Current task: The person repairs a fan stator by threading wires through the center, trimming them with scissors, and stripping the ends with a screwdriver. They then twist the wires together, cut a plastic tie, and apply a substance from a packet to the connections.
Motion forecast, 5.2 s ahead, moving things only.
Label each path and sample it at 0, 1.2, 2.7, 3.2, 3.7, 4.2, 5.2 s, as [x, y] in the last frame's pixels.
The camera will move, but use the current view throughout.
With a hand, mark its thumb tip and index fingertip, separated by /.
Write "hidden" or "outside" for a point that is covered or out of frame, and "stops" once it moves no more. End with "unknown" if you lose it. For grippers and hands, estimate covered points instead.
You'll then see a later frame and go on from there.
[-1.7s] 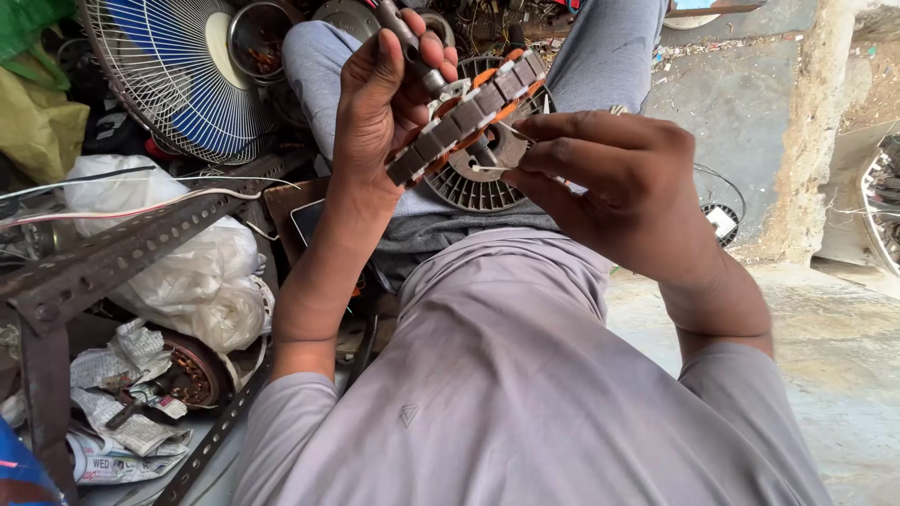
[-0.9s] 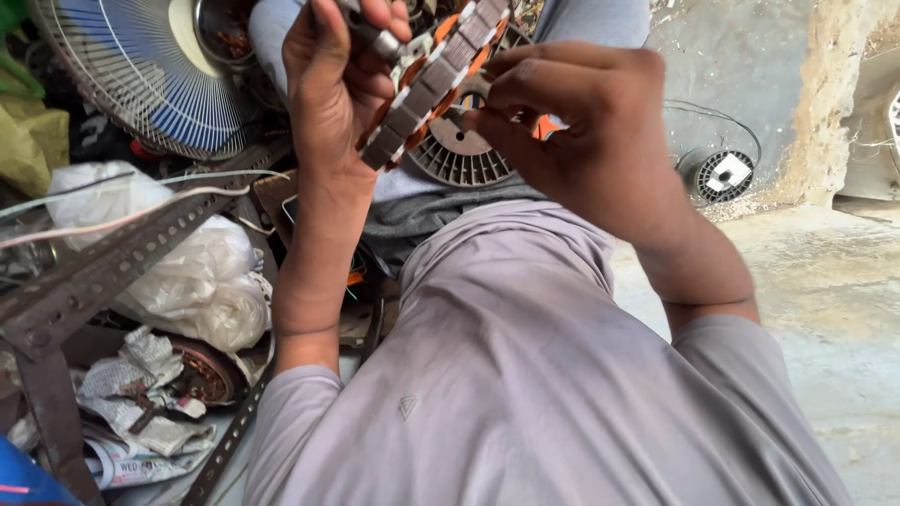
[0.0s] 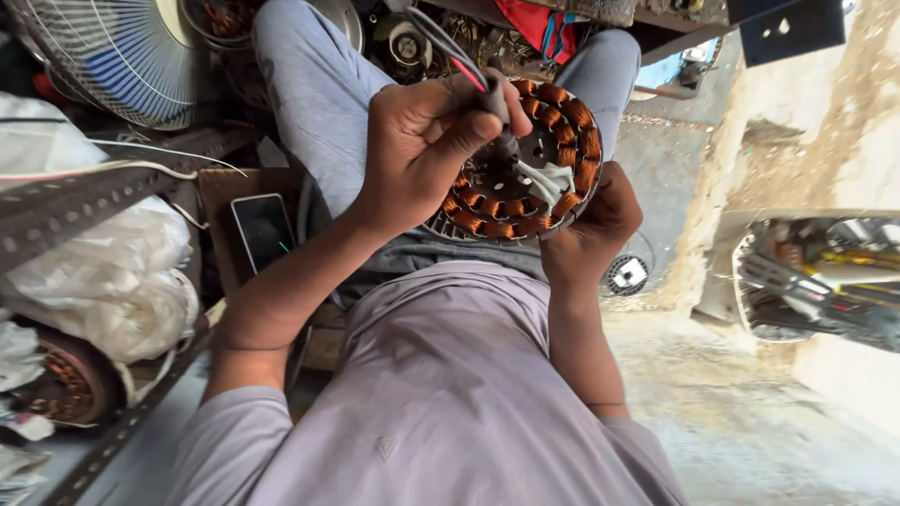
fan stator with copper coils and lead wires: [515, 157] [466, 180] stops
left hand: [489, 128]/[506, 119] [474, 215]/[454, 193] [469, 208]/[468, 205] [470, 206]/[467, 205] [470, 204]/[468, 197] stops
right hand: [537, 190]/[567, 191] [498, 188]/[491, 172] [482, 194]/[487, 189] [485, 189]/[492, 180] [478, 198]/[474, 191] [489, 198]/[475, 193] [488, 196]/[491, 192]

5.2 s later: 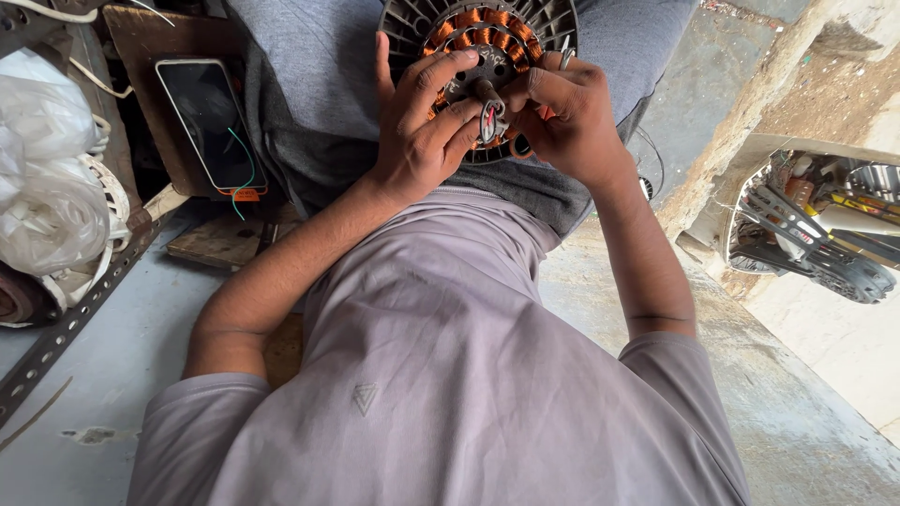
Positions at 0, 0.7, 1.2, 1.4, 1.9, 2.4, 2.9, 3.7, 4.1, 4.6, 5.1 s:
left hand: [486, 114]/[483, 102] [480, 115]/[479, 105] [478, 113]/[478, 108] [477, 115]/[472, 110] [479, 122]/[471, 118] [476, 118]/[468, 113] [476, 115]/[474, 106] [475, 115]/[472, 110] [472, 114]/[477, 105] [475, 116]/[472, 123] [474, 110]/[479, 103]
right hand: [511, 108]/[521, 107] [499, 102]/[528, 107] [538, 97]/[532, 91] [528, 90]/[529, 78] [517, 114]/[519, 96] [514, 102]/[503, 79] [500, 106]/[484, 87] [487, 109]/[484, 93] [483, 112]/[492, 97] [487, 104]/[495, 96] [490, 100]/[487, 91]

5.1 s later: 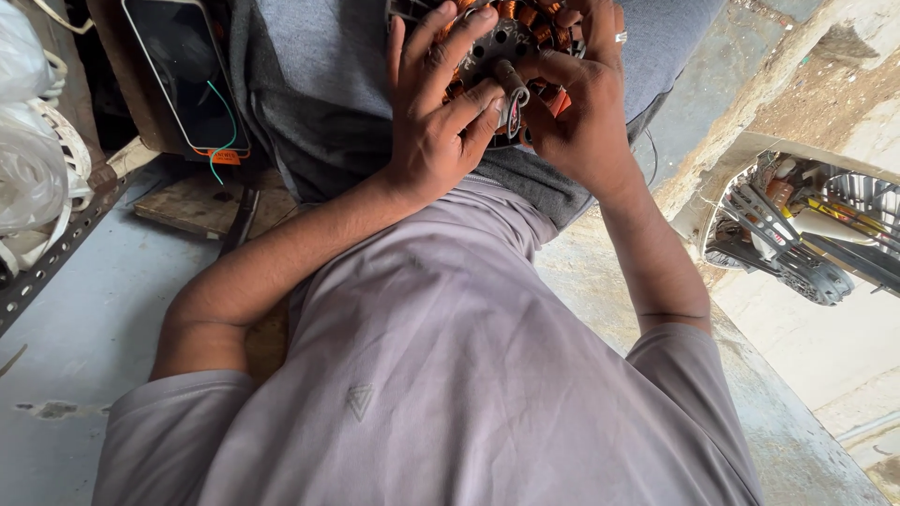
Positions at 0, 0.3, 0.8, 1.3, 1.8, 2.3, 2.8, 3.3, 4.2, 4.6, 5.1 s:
fan stator with copper coils and lead wires: [499, 58] [498, 60] [491, 56] [481, 60] [487, 57] [500, 50] stops
left hand: [496, 98]/[501, 91] [503, 99]/[497, 95] [487, 89]/[475, 79] [481, 94]/[470, 85] [478, 99]/[466, 96] [474, 111]/[465, 106] [482, 97]/[479, 98] [494, 103]/[477, 96] [496, 95]/[487, 101] [494, 100]/[491, 108] [495, 106]/[490, 116]
right hand: [515, 90]/[514, 79] [509, 86]/[508, 76] [499, 97]/[506, 74] [479, 88]/[484, 60] [476, 84]/[487, 56] [546, 92]/[544, 78] [533, 98]/[527, 81] [521, 97]/[525, 72] [517, 92]/[514, 62] [506, 92]/[510, 66] [506, 82]/[515, 68]

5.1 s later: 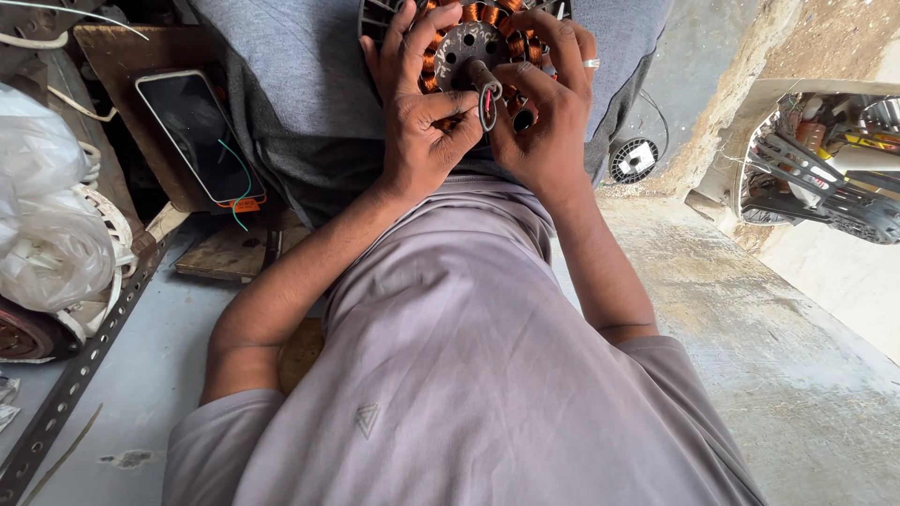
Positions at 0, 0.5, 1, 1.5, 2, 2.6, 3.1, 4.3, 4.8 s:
left hand: [484, 111]/[481, 122] [480, 111]/[476, 118] [483, 94]/[473, 93] [482, 86]/[475, 90] [475, 84]/[477, 83] [482, 103]/[464, 97] [485, 93]/[488, 88] [509, 99]/[500, 96] [473, 97]/[470, 91]
right hand: [489, 87]/[494, 73] [507, 86]/[502, 71] [504, 94]/[508, 79] [488, 94]/[502, 76] [477, 89]/[497, 67] [545, 92]/[538, 69] [520, 85]/[503, 65] [503, 86]/[510, 79] [555, 84]/[546, 68]

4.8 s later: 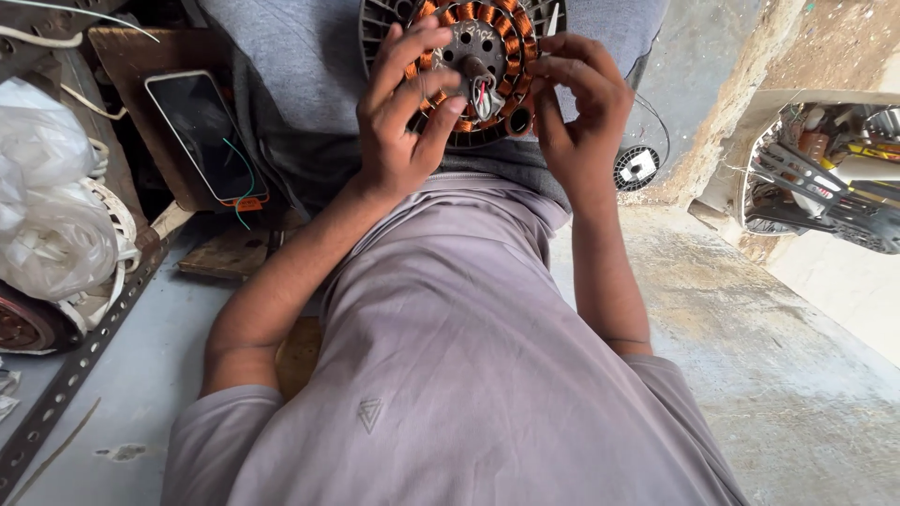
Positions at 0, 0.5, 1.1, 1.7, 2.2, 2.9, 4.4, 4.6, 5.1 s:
blue-handled screwdriver: hidden hidden hidden hidden hidden hidden [627, 86] [595, 74] [580, 99]
left hand: [460, 96]/[458, 90] [473, 106]/[468, 108] [486, 106]/[471, 91] [470, 94]/[467, 103] [468, 98]/[469, 100] [477, 93]/[466, 89] [464, 93]/[464, 98] [462, 93]/[462, 94] [470, 91]/[465, 96]
right hand: [540, 83]/[530, 68] [507, 106]/[499, 92] [507, 88]/[505, 67] [477, 92]/[473, 62] [479, 86]/[479, 63] [505, 123]/[558, 59] [629, 85]/[633, 74] [554, 63]/[562, 61] [536, 86]/[532, 90]

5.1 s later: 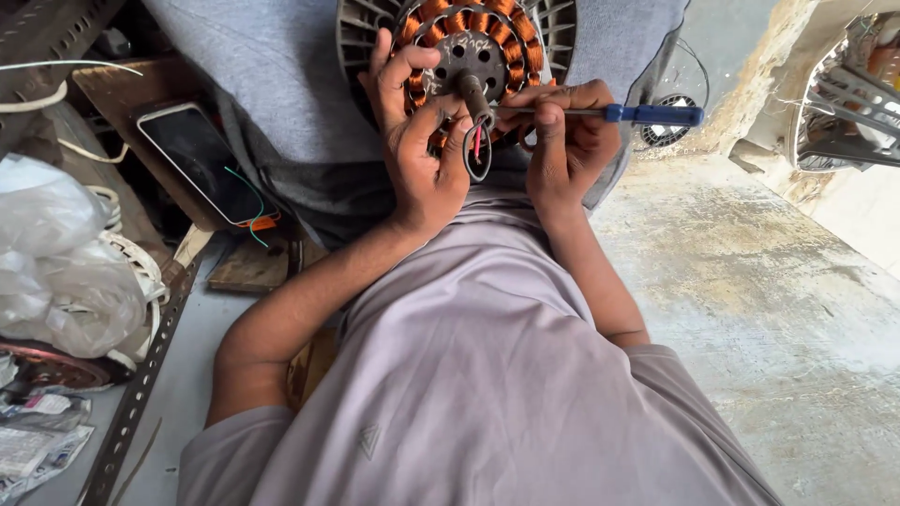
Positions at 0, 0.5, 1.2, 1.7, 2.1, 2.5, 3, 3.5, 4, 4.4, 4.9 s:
fan stator with copper coils and lead wires: [471, 67] [472, 68] [478, 69] [479, 69] [488, 62] [494, 53] [506, 54] [502, 60] [495, 63] [494, 69] [493, 78]
blue-handled screwdriver: [605, 112] [603, 118] [613, 122] [610, 120] [616, 113] [619, 100] [629, 109] [623, 116] [640, 94] [623, 110] [623, 114]
left hand: [476, 114]/[472, 114] [477, 113]/[477, 108] [481, 114]/[480, 105] [483, 116]/[470, 108] [495, 113]/[476, 100] [503, 92]/[492, 107] [513, 86]/[506, 113] [509, 84]/[503, 113] [508, 93]/[495, 121] [504, 103]/[492, 126] [504, 101]/[491, 123]
right hand: [551, 104]/[548, 103] [549, 102]/[550, 106] [559, 99]/[561, 104] [556, 106]/[558, 99] [560, 97]/[563, 96] [566, 88]/[569, 86] [573, 89]/[577, 98] [566, 87]/[570, 96] [584, 81]/[587, 82] [562, 93]/[571, 95] [562, 97]/[573, 97]

